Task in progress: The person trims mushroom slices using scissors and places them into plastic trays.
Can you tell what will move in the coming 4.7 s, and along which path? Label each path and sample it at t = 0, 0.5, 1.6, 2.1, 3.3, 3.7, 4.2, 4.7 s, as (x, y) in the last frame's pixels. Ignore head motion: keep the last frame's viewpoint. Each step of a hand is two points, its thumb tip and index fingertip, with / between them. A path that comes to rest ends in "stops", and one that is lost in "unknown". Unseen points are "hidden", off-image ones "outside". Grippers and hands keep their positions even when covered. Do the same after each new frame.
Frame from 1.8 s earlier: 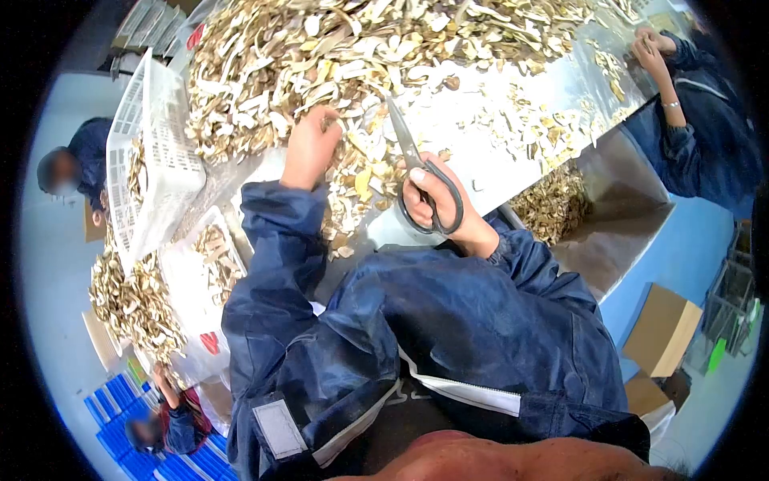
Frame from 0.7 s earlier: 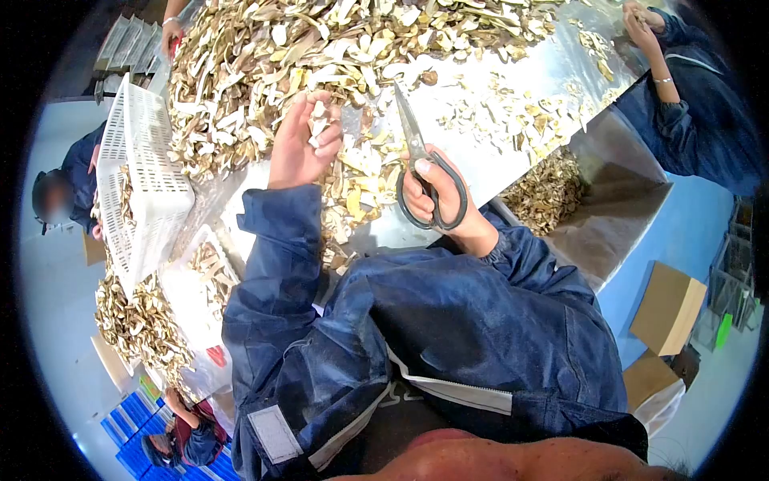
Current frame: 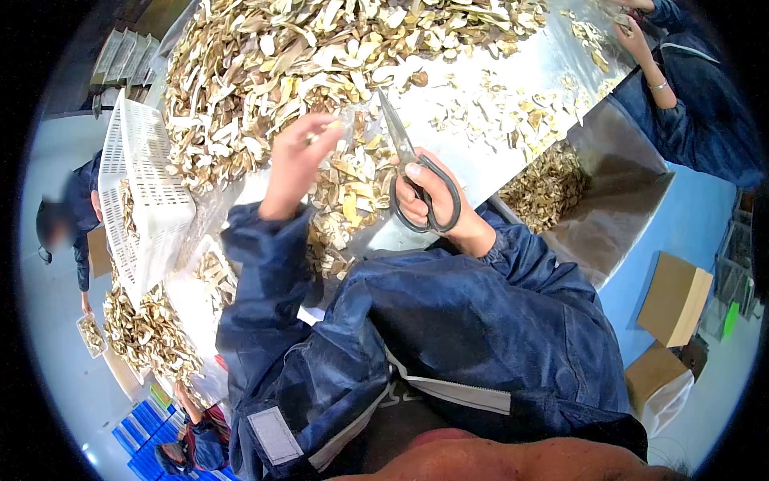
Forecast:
black-handled scissors: (411, 166) (406, 165) (417, 165) (423, 159) (442, 154) (441, 153) (430, 161) (394, 202)
handful of dried mushroom slices: hidden hidden (344, 114) (341, 125) (365, 95) (395, 84) (355, 140) (327, 166)
left hand: (338, 129)/(338, 120) (191, 284)/(193, 284) (344, 128)/(346, 108) (345, 135)/(347, 113) (381, 97)/(373, 94) (401, 95)/(390, 78) (343, 124)/(375, 120) (314, 153)/(326, 158)
right hand: (412, 165)/(394, 164) (407, 166)/(389, 165) (422, 164)/(401, 162) (426, 161)/(406, 158) (447, 154)/(425, 149) (449, 152)/(422, 146) (436, 162)/(413, 159) (378, 222)/(389, 189)

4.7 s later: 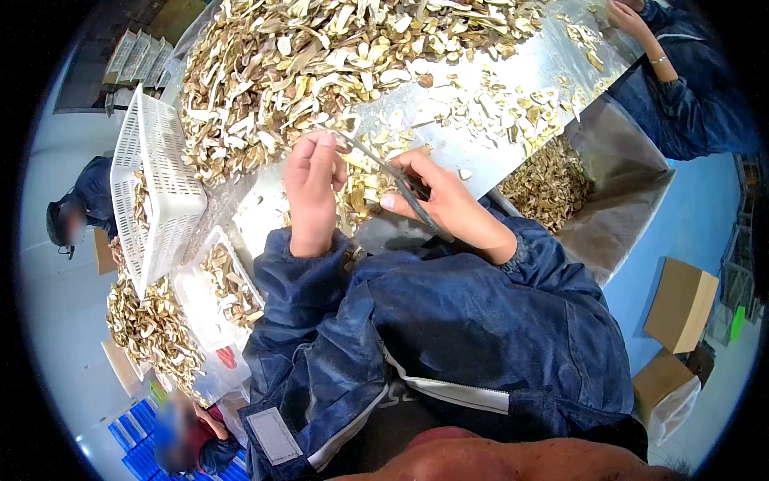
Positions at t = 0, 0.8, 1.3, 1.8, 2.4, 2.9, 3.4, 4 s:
black-handled scissors: (399, 184) (447, 164) (458, 154) (461, 154) (458, 153) (459, 152) (448, 156) (402, 192)
handful of dried mushroom slices: (338, 149) (378, 137) (428, 79) (372, 104) (367, 102) (391, 95) (332, 140) (325, 166)
left hand: (326, 136)/(337, 142) (370, 124)/(389, 129) (434, 83)/(423, 74) (367, 89)/(376, 92) (372, 75)/(382, 85) (393, 100)/(381, 92) (337, 120)/(341, 119) (315, 151)/(318, 134)
right hand: (383, 201)/(395, 173) (438, 165)/(433, 167) (454, 158)/(445, 151) (457, 157)/(446, 151) (456, 157)/(444, 151) (456, 157)/(444, 151) (444, 160)/(435, 156) (389, 213)/(400, 190)

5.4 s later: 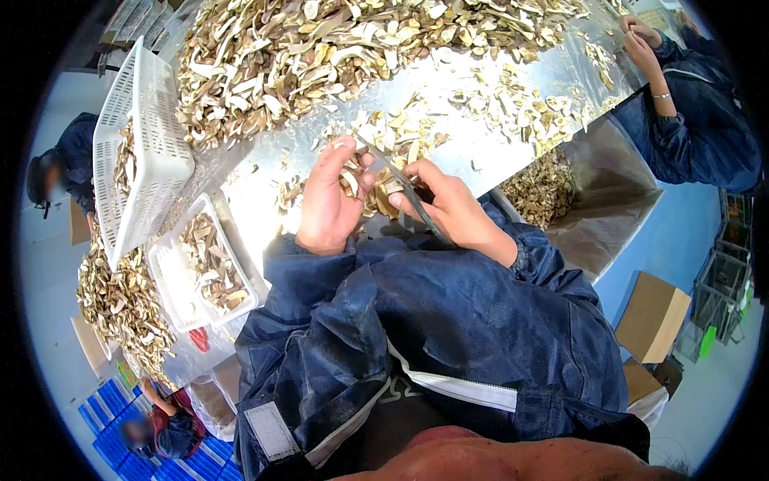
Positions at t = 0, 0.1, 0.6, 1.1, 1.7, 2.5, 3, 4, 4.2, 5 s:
black-handled scissors: (405, 184) (404, 184) (387, 186) (351, 210) (351, 210) (320, 238) (350, 226) (429, 229) (435, 196) (299, 284)
handful of dried mushroom slices: (353, 171) (352, 171) (203, 271) (193, 287) (180, 276) (265, 233) (305, 214) hidden hidden hidden
pile of mushroom trimmings: (387, 154) (387, 154) (387, 154) (387, 154) (387, 154) (387, 154) (387, 154) (354, 179) (370, 149) (396, 140)
left hand: (348, 143)/(350, 140) (344, 144)/(349, 140) (179, 262)/(184, 249) (185, 293)/(176, 274) (182, 280)/(174, 272) (260, 234)/(255, 232) (306, 211)/(302, 212) (339, 258)/(288, 222) (374, 215)/(334, 172) (259, 268)/(282, 260)
right hand: (394, 200)/(407, 180) (394, 200)/(407, 180) (376, 200)/(384, 192) (342, 226)/(352, 213) (344, 226)/(354, 215) (324, 265)/(326, 228) (348, 248)/(358, 221) (422, 243)/(429, 215) (428, 207)/(440, 183) (335, 254)/(323, 221)

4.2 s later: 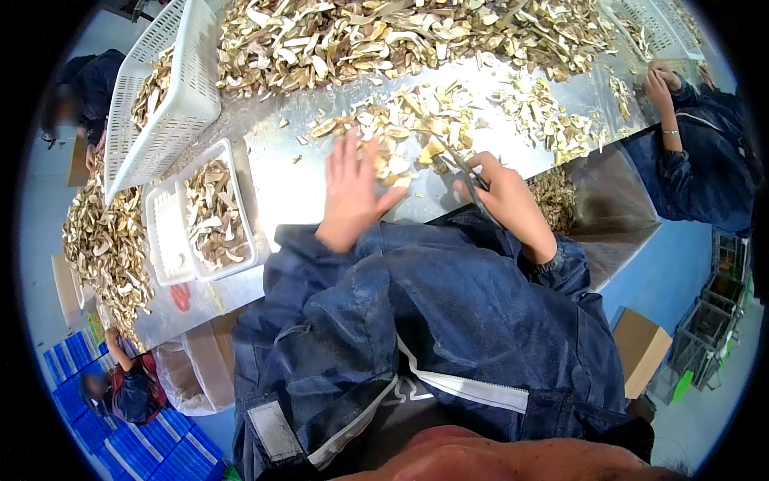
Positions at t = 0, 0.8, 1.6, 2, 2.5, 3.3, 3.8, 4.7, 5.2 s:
black-handled scissors: (466, 177) (312, 241) (308, 250) (304, 249) (301, 249) (299, 246) (296, 245) stops
pile of mushroom trimmings: (402, 130) (435, 124) (555, 110) (558, 114) (466, 87) (552, 98) hidden hidden hidden
left hand: (401, 187)/(373, 136) (276, 214)/(299, 213) (276, 222)/(294, 217) (276, 226)/(293, 218) (278, 229)/(293, 220) (277, 226)/(294, 217) (284, 225)/(293, 222) (282, 225)/(292, 218) (277, 228)/(291, 220)
right hand: (459, 185)/(471, 167) (362, 212)/(359, 174) (532, 133)/(539, 123) (510, 126)/(530, 102) (303, 141)/(297, 121) (497, 98)/(504, 87) (595, 135)/(602, 138) (607, 128)/(613, 128) (602, 127)/(607, 127)

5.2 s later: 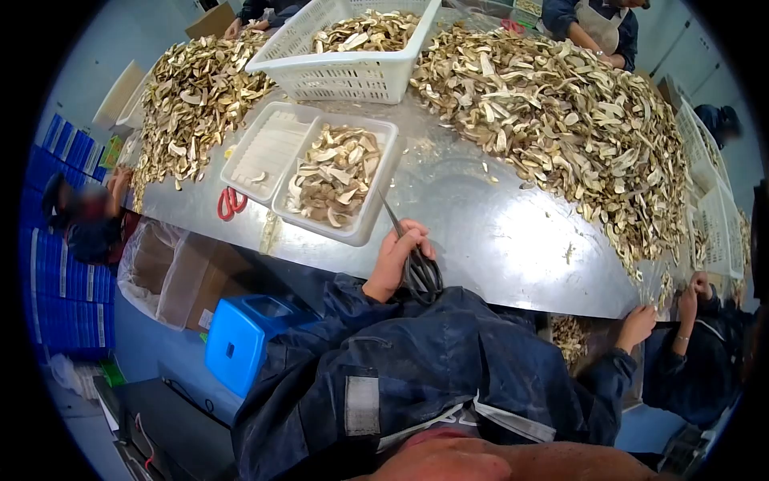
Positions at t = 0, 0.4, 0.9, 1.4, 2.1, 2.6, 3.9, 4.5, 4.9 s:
black-handled scissors: (411, 253) (456, 239) (518, 215) (527, 188) (545, 187) stops
broad pale mushroom slice: hidden hidden hidden hidden (538, 102) hidden (444, 194) (369, 159) hidden
left hand: (415, 230)/(425, 233) (456, 203)/(466, 211) (491, 164)/(489, 158) (415, 62)/(408, 60) (528, 115)/(523, 94) (451, 140)/(448, 129) (444, 197)/(457, 195) (366, 163)/(369, 155) (305, 169)/(296, 157)
right hand: (643, 305)/(646, 307) (529, 273)/(529, 264) (510, 220)/(506, 203) (519, 188)/(522, 180) (542, 181)/(541, 176) (552, 185)/(548, 184) (543, 188)/(543, 184) stops

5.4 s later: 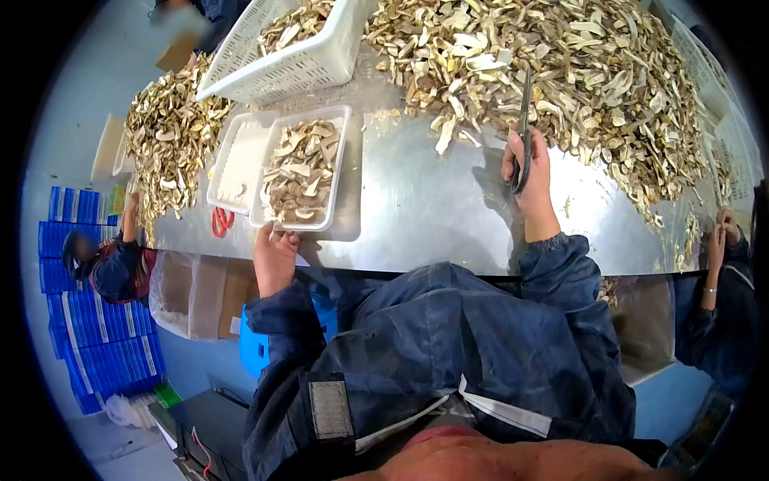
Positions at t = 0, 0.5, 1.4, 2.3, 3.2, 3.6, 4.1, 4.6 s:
black-handled scissors: (524, 135) (522, 137) (521, 133) (526, 134) (520, 149) (483, 170) (477, 187) (477, 202)
white plastic tray: (302, 170) (274, 170) outside (305, 188) (324, 171) stops
long pale mushroom slice: (446, 135) (446, 135) (446, 135) (446, 135) (441, 129) (397, 143) (419, 167) (416, 184)
left hand: (270, 223)/(278, 217) (236, 234)/(247, 215) (227, 28)/(214, 26) (269, 238)/(279, 226) (439, 142)/(433, 132) (399, 152)/(401, 142) (429, 166)/(430, 162) (420, 185)/(423, 187)
right hand: (511, 134)/(512, 131) (510, 134)/(510, 130) (510, 132)/(512, 130) (513, 133)/(515, 128) (508, 151)/(510, 141) (474, 187)/(481, 162) (471, 208)/(477, 176) (471, 217)/(472, 199)

